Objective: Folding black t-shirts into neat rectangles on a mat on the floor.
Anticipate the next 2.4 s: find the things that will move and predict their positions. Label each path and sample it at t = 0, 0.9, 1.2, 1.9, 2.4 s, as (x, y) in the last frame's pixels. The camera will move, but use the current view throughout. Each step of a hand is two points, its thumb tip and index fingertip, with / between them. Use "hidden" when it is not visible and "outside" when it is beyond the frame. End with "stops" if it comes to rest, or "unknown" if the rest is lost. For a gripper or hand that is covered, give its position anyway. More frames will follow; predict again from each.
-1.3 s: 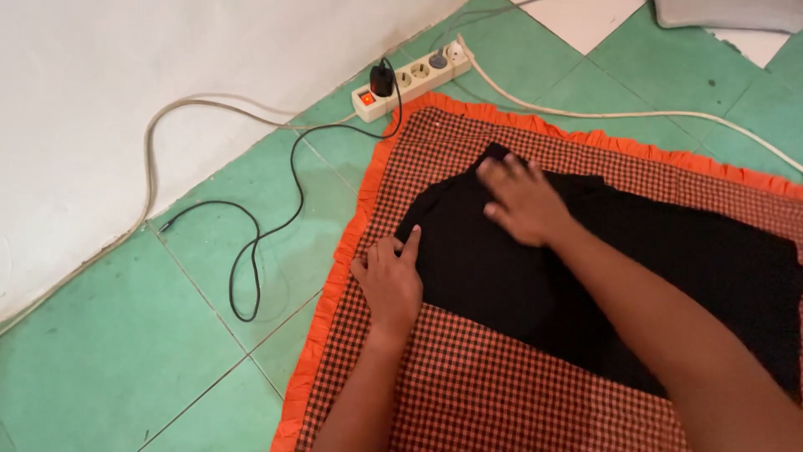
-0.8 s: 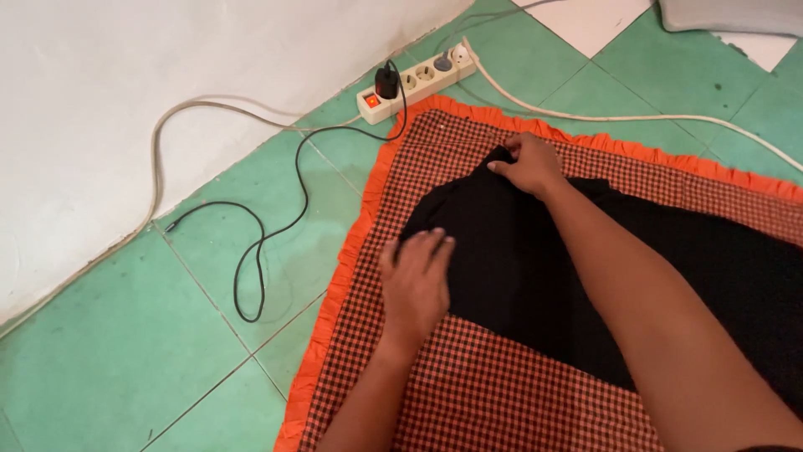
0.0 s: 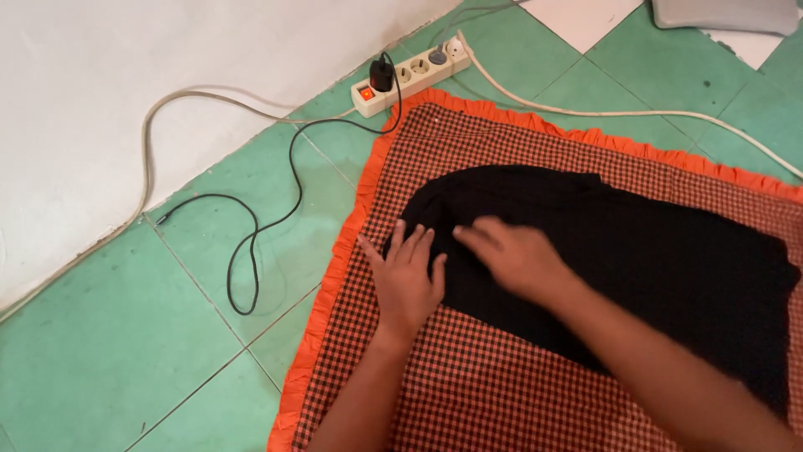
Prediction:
left hand: (445, 254)/(432, 231) (429, 253)/(438, 250) (428, 258)/(442, 253) (433, 268)/(433, 254) (430, 268)/(435, 254)
right hand: (478, 248)/(462, 235) (516, 297)/(513, 283) (497, 293)/(504, 280) (444, 197)/(437, 187) (524, 288)/(529, 270)

